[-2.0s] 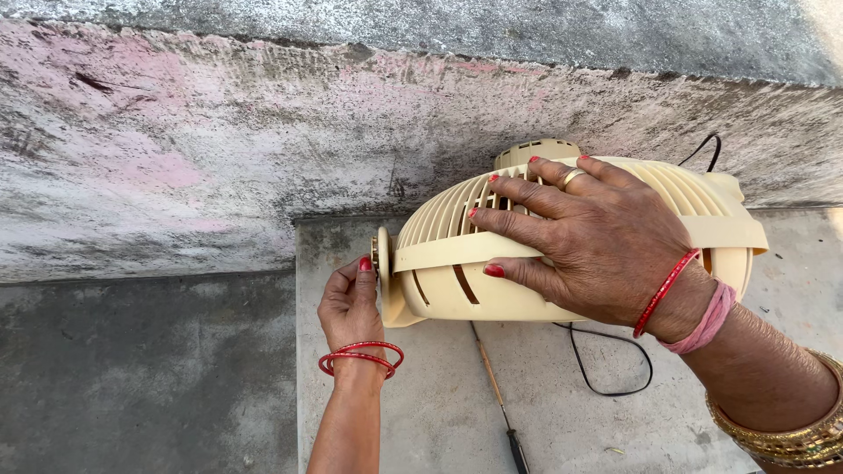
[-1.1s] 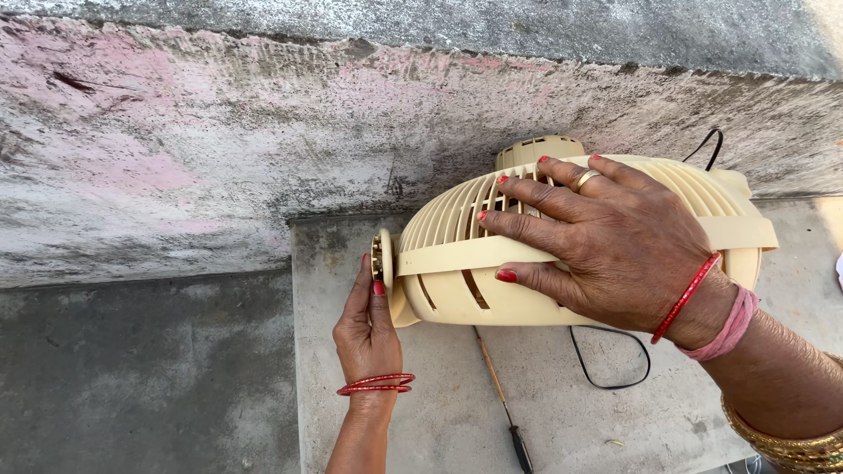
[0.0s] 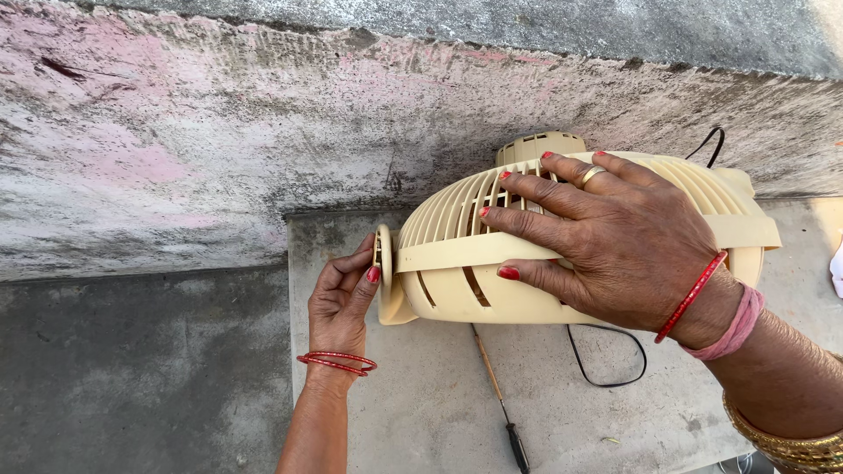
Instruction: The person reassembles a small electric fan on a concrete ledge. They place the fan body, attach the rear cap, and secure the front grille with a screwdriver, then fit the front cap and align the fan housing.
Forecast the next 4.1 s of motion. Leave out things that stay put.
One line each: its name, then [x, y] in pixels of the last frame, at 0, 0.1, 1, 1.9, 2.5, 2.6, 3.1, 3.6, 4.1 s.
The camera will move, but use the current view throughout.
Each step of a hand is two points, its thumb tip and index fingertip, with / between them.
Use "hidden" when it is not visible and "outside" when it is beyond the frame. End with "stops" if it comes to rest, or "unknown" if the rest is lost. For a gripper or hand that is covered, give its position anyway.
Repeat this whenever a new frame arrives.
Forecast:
small round cream plastic knob cap: [377, 252] [377, 251] [375, 252] [368, 258] [351, 306] [368, 322] [418, 355] [431, 358] [429, 360]
left hand: [378, 274]/[371, 255] [379, 274]/[372, 249] [380, 278]/[377, 247] [370, 268]/[372, 247] [330, 310]/[332, 280] [344, 324]/[344, 287] [444, 364]/[397, 307] [456, 376]/[416, 322] [451, 374]/[407, 313]

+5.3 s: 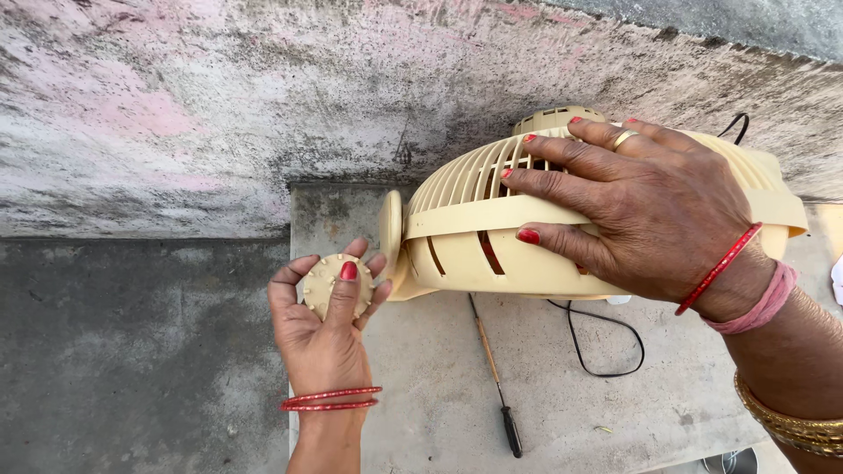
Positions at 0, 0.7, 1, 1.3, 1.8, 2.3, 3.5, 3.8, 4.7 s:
small round cream plastic knob cap: [337, 287] [383, 228] [387, 225] [384, 229] [347, 248] [378, 228] [377, 222] stops
left hand: [349, 275]/[319, 264] [360, 220]/[374, 187] [380, 228]/[381, 202] [380, 231]/[378, 203] [318, 247]/[320, 214] [374, 232]/[357, 196] [380, 237]/[373, 202] [384, 246]/[378, 201] [385, 245]/[381, 200]

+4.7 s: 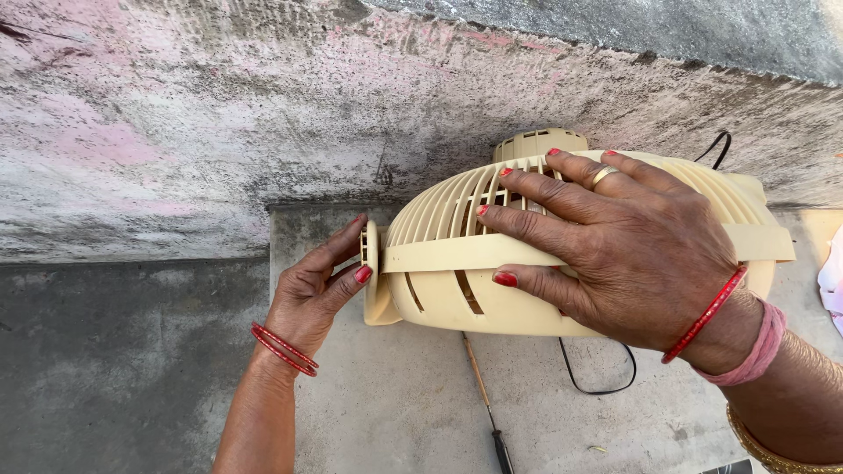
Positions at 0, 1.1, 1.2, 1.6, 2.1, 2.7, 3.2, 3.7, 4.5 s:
left hand: [366, 272]/[361, 225] [362, 271]/[362, 228] [362, 274]/[363, 230] [363, 269]/[361, 228] [361, 267]/[365, 240] [366, 249]/[365, 225] [363, 259]/[356, 229] [369, 255]/[356, 226] [372, 261]/[360, 223]
right hand: [501, 277]/[483, 212] [498, 277]/[481, 210] [497, 275]/[483, 209] [497, 275]/[483, 211] [497, 277]/[485, 213] [499, 282]/[491, 211] [493, 284]/[483, 215] [495, 285]/[487, 217] [523, 292]/[514, 192]

